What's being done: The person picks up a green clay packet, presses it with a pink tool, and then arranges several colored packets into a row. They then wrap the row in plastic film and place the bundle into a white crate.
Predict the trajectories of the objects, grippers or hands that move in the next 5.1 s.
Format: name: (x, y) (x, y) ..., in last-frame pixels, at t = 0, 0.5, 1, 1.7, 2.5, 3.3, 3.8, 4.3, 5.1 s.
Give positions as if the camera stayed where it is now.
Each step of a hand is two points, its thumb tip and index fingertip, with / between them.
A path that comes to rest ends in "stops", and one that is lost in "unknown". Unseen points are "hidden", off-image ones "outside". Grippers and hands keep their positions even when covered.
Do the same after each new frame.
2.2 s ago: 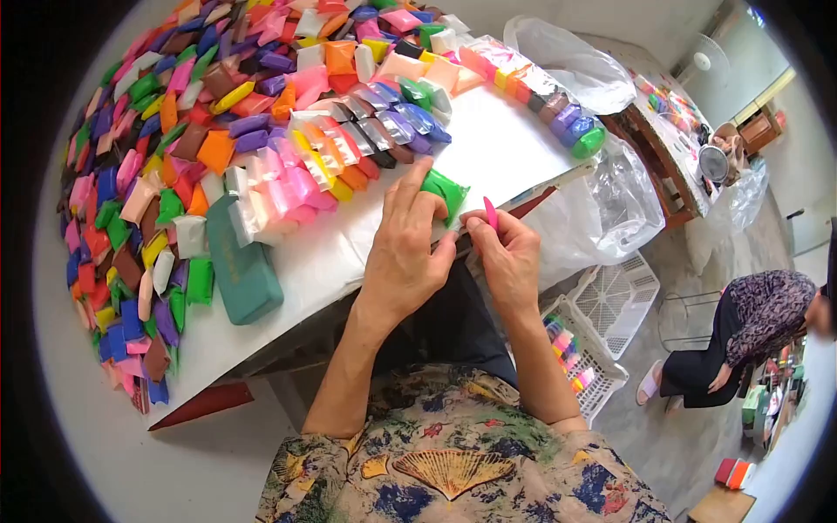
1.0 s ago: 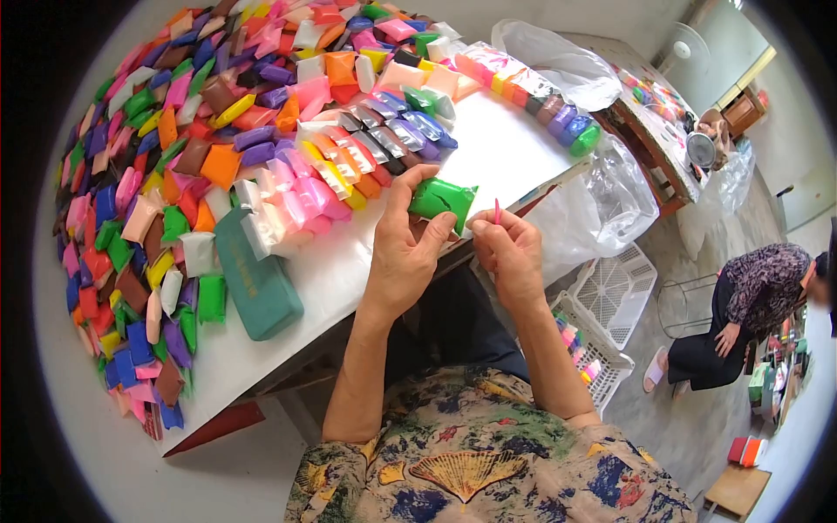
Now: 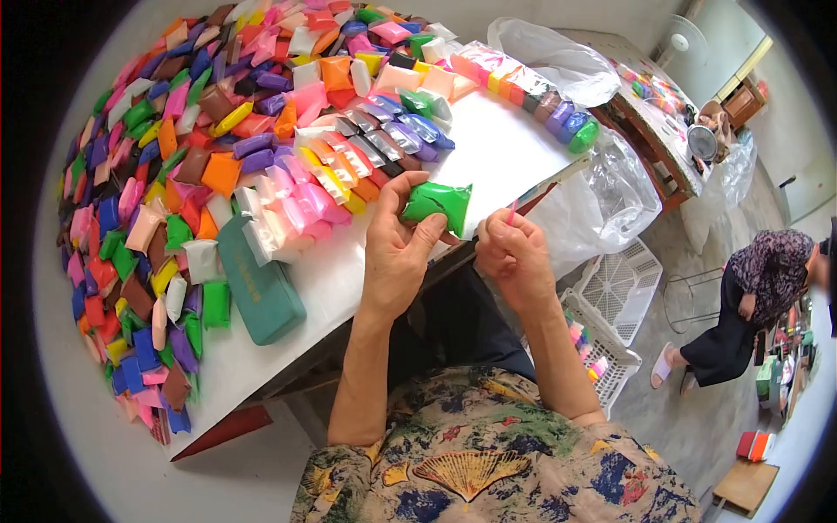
green clay packet: (438, 205) (439, 206) (439, 206) (440, 205) (441, 206) (441, 209) (449, 208) (454, 215) (466, 210)
pink sculpting tool: (503, 218) (519, 218) (515, 219) (512, 220) (502, 226) (487, 268) (507, 233) (490, 222) (483, 210)
left hand: (443, 212)/(430, 175) (447, 214)/(429, 177) (447, 213)/(429, 176) (448, 216)/(431, 177) (450, 218)/(430, 176) (446, 216)/(433, 180) (448, 219)/(438, 178) (453, 222)/(448, 180) (471, 232)/(455, 192)
right hand: (498, 220)/(496, 241) (498, 224)/(485, 223) (493, 223)/(479, 217) (492, 223)/(479, 220) (483, 230)/(475, 223) (477, 256)/(492, 257) (494, 225)/(489, 227) (484, 217)/(487, 233) (483, 213)/(483, 226)

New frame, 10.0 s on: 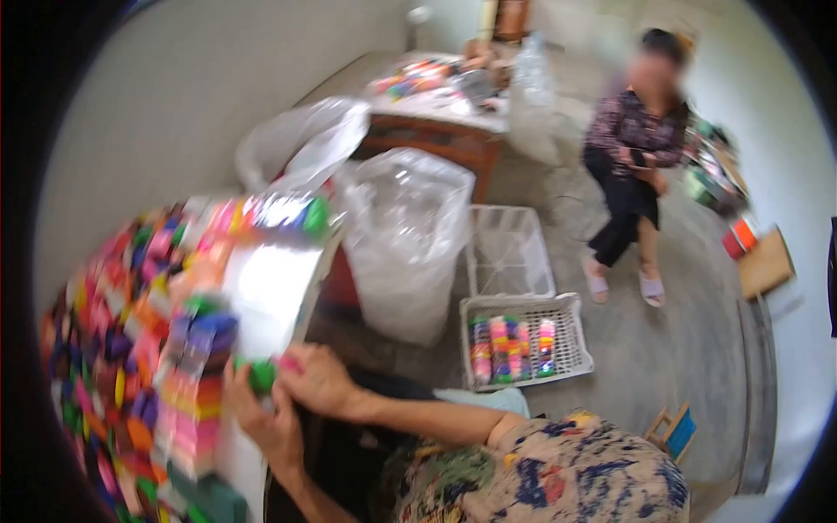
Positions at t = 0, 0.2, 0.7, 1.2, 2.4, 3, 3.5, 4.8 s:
pink sculpting tool: (290, 365) (291, 361) (297, 361) (293, 378) (299, 398) (301, 392) (302, 396) (299, 399)
right hand: (280, 367)/(289, 366) (277, 365)/(287, 369) (283, 368)/(289, 374) (283, 380)/(281, 367) (287, 394)/(273, 383) (283, 397)/(289, 390) (286, 393)/(278, 381) (289, 390)/(277, 381)

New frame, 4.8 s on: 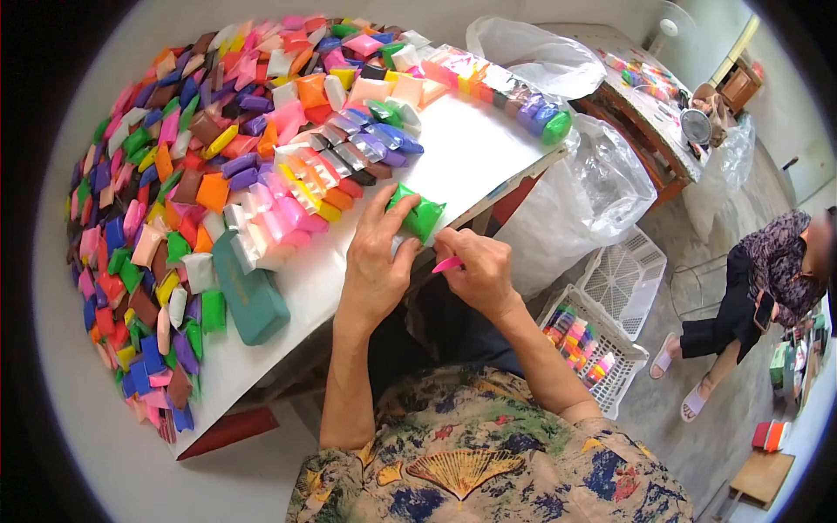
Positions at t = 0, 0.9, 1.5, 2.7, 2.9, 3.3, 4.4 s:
green clay packet: (418, 214) (450, 237) (454, 234) (425, 204) (425, 205) (433, 196) (435, 194)
pink sculpting tool: (447, 264) (525, 174) (463, 134) (472, 137) stops
left hand: (410, 241)/(413, 198) (450, 237)/(444, 224) (442, 240)/(445, 214) (395, 200)/(402, 201) (397, 208)/(407, 205) (396, 209)/(401, 194) (428, 216)/(420, 202)
right hand: (437, 249)/(440, 232) (498, 160)/(497, 170) (468, 139)/(478, 138) (426, 217)/(428, 174) (427, 220)/(429, 176) (443, 212)/(436, 171) (444, 219)/(435, 172)

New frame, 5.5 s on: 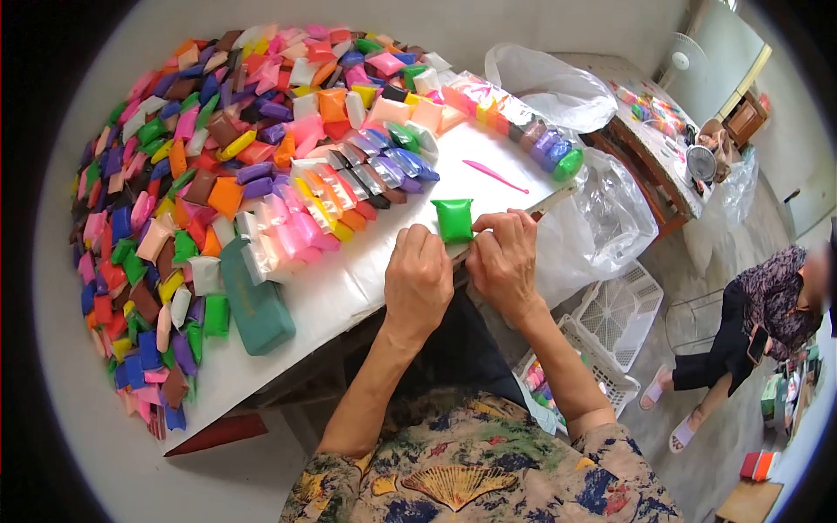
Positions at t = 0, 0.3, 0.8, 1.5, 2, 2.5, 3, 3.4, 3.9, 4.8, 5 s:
green clay packet: (454, 220) (462, 223) (476, 199) (427, 150) stops
left hand: (440, 249)/(440, 246) (451, 259)/(445, 253) (473, 247)/(471, 230) (447, 237)/(444, 225) (437, 238)/(441, 226) unknown
right hand: (473, 247)/(479, 241) (479, 238)/(490, 232) (472, 202)/(468, 194) (444, 164)/(430, 138) (444, 166)/(446, 141) unknown

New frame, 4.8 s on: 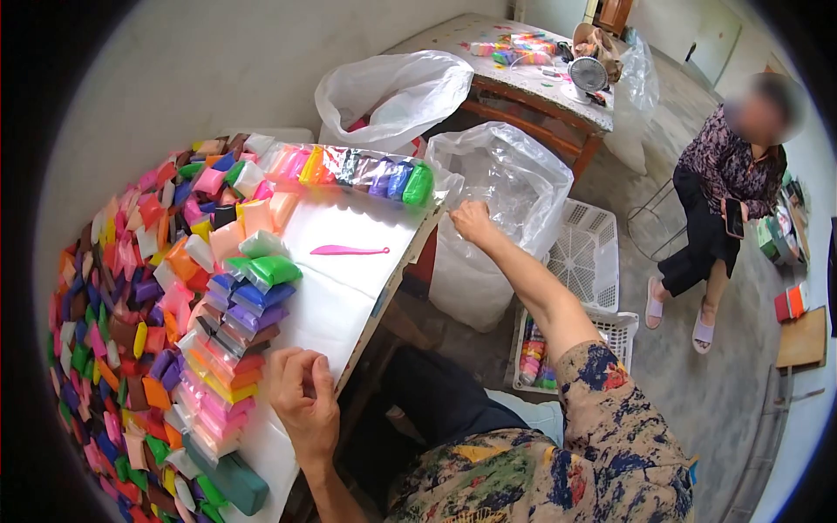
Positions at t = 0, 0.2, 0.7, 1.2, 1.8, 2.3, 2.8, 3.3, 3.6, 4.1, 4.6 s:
clear plastic wrapper: hidden hidden hidden (567, 167) (637, 205) (451, 384) (440, 415) (355, 426) (296, 401) (301, 427) (295, 416)
left hand: (319, 360)/(318, 363) (319, 360)/(319, 362) (318, 360)/(318, 362) (318, 361)/(318, 363) (372, 422)/(356, 364) (512, 469)/(424, 384) (403, 476)/(389, 405) (320, 480)/(306, 427) (295, 467)/(304, 429) outside/(366, 510) (330, 442)/(288, 426)
right hand: (455, 224)/(458, 218) (448, 233)/(459, 227) (489, 211)/(492, 214) (554, 192)/(548, 191) (628, 290)/(622, 281) (461, 437)/(468, 425) (468, 470)/(475, 407) (374, 453)/(395, 415) (313, 422)/(288, 382) (319, 425)/(299, 387) (313, 412)/(302, 380)

